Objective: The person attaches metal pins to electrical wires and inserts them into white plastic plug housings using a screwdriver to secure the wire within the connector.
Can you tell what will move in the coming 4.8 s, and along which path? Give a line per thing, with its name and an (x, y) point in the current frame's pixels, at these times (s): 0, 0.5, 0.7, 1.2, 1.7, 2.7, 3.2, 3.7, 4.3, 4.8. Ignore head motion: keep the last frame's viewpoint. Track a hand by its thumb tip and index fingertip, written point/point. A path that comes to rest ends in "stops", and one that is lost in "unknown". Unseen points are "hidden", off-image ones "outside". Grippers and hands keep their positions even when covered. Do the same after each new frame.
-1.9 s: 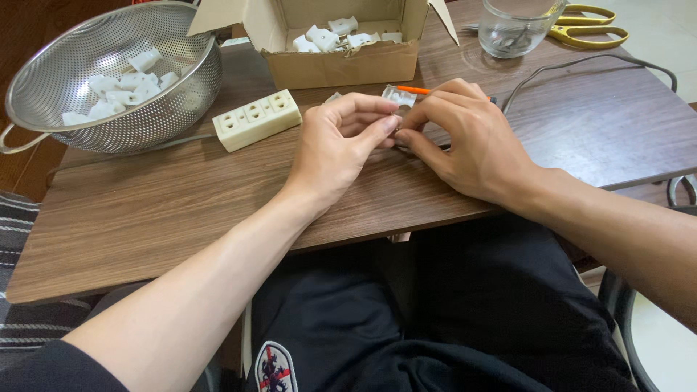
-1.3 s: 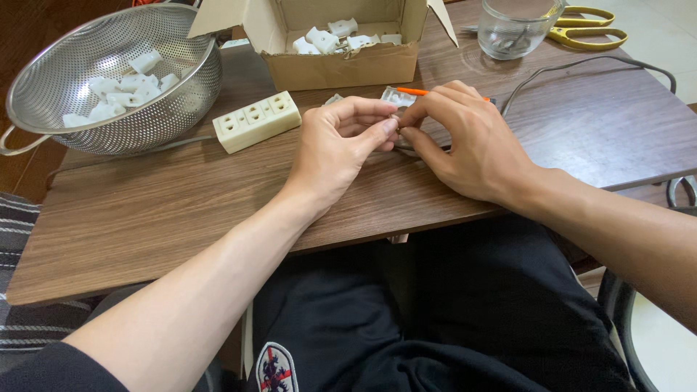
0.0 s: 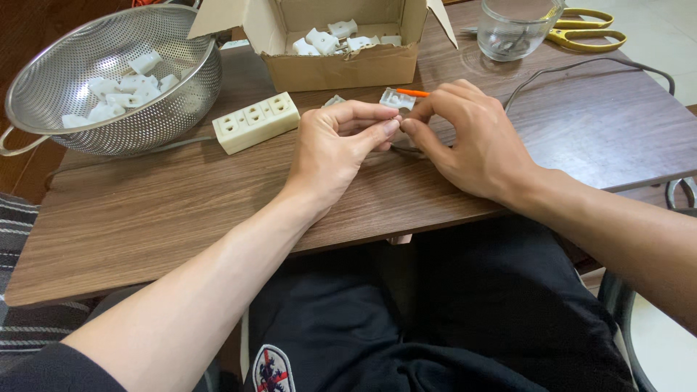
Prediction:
brass plug pin: (400, 121) (399, 121) (399, 124) (394, 120) (398, 120) (403, 116) (405, 117) (393, 110) (383, 107) (381, 110)
left hand: (400, 124)/(400, 114) (399, 124)/(399, 113) (399, 123)/(400, 114) (394, 118)/(394, 105) (400, 135)/(401, 106) (404, 125)/(409, 128) (404, 125)/(408, 131) (399, 117)/(394, 120) (383, 111)/(383, 110) (385, 116)/(383, 111)
right hand: (407, 124)/(418, 129) (408, 127)/(413, 128) (411, 128)/(408, 125) (412, 124)/(410, 126) (412, 120)/(416, 119) (415, 120)/(417, 117) (414, 122)/(422, 117) (416, 126)/(418, 122) (415, 138)/(419, 138) (415, 136)/(419, 135)

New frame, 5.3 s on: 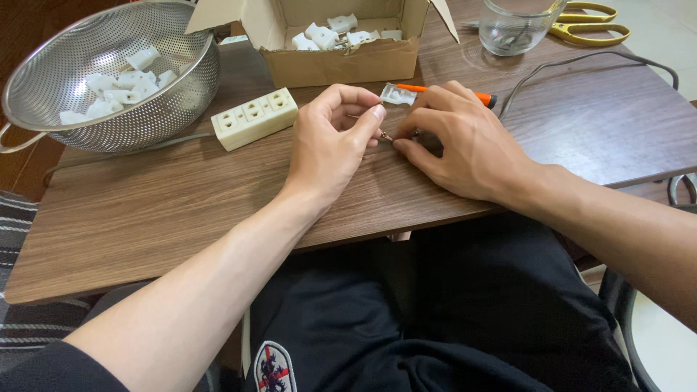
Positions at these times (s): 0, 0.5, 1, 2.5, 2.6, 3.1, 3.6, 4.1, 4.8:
grey electrical cable: (541, 65) (541, 67) (544, 80) (541, 84) (542, 83) (543, 81) (549, 80) (551, 79) (554, 85)
brass plug pin: (381, 103) (379, 104) (363, 95) (357, 98) (358, 99) (382, 121) (387, 124) (387, 123) (382, 113)
brass plug pin: (384, 135) (380, 136) (380, 118) (374, 135) (375, 135) (386, 139) (388, 135) (386, 134) (386, 128)
left hand: (382, 109)/(382, 107) (378, 110)/(377, 107) (363, 101)/(363, 98) (364, 100)/(365, 91) (363, 98)/(368, 91) (388, 117)/(396, 109) (391, 117)/(397, 109) (387, 111)/(396, 107) (390, 115)/(394, 93)
right hand: (397, 144)/(402, 139) (394, 147)/(407, 142) (400, 136)/(391, 128) (387, 147)/(391, 157) (387, 146)/(392, 155) (394, 148)/(400, 157) (396, 141)/(403, 154) (398, 140)/(397, 150) (402, 131)/(394, 135)

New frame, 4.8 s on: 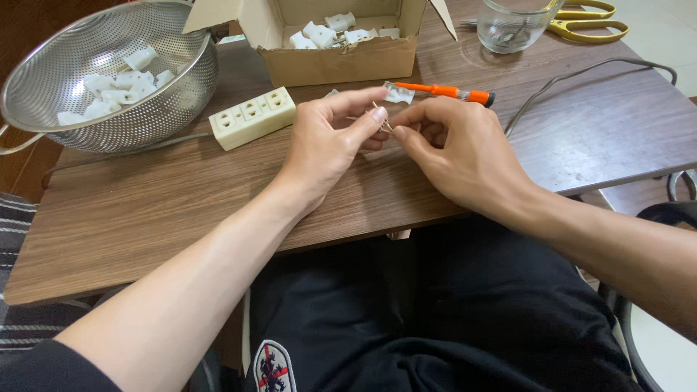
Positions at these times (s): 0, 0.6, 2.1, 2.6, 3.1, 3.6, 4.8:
grey electrical cable: (550, 82) (550, 83) (548, 101) (553, 82) stops
brass plug pin: (379, 111) (379, 102) (357, 86) (366, 88) stops
brass plug pin: (382, 126) (367, 106) (349, 89) (357, 92) stops
left hand: (387, 114)/(391, 91) (386, 102)/(387, 105) (364, 95)/(372, 98) (372, 100)/(379, 105) stops
right hand: (399, 130)/(390, 133) (400, 130)/(402, 126) (383, 144)/(390, 159) (422, 129)/(422, 125) (417, 132)/(410, 128) (416, 133)/(402, 129) (427, 133)/(428, 126)

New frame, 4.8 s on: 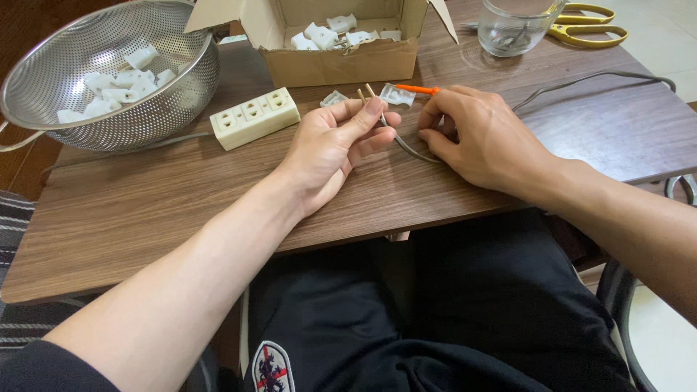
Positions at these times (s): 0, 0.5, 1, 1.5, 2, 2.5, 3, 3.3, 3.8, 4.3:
brass plug pin: (370, 91) (387, 103) (388, 103) (390, 103) stops
brass plug pin: (362, 96) (378, 106) stops
left hand: (378, 104)/(384, 108) (395, 116)/(404, 119) (395, 117)/(405, 119) (395, 117)/(404, 119) (398, 118)/(406, 124) (396, 121)/(401, 123) (394, 118)/(403, 119) (394, 117)/(405, 118) (397, 119)/(404, 122) (397, 120)/(402, 124)
right hand: (428, 136)/(429, 129) (406, 101)/(409, 100) (399, 110)/(399, 112) (402, 117)/(407, 118) (405, 116)/(407, 114) (404, 119)/(408, 117) (401, 117)/(403, 115) (404, 116)/(406, 116) (405, 120)/(409, 117) (404, 122)/(409, 117)

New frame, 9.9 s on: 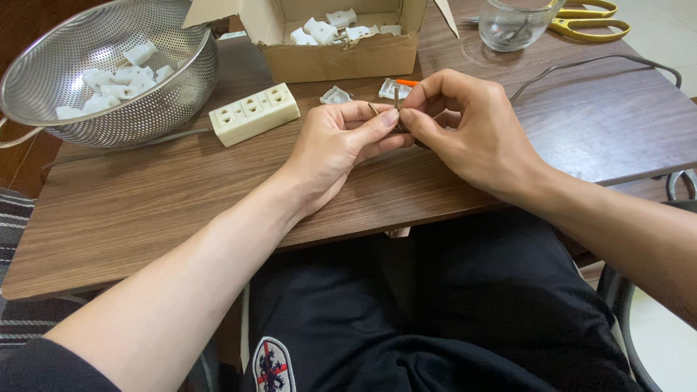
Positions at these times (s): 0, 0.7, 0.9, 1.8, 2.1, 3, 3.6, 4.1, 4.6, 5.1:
right hand: (404, 113)/(406, 111) (405, 112)/(409, 112) (402, 114)/(408, 113) (403, 116)/(408, 114) (401, 117)/(407, 113) (406, 115)/(411, 115) (408, 113)/(420, 119) stops

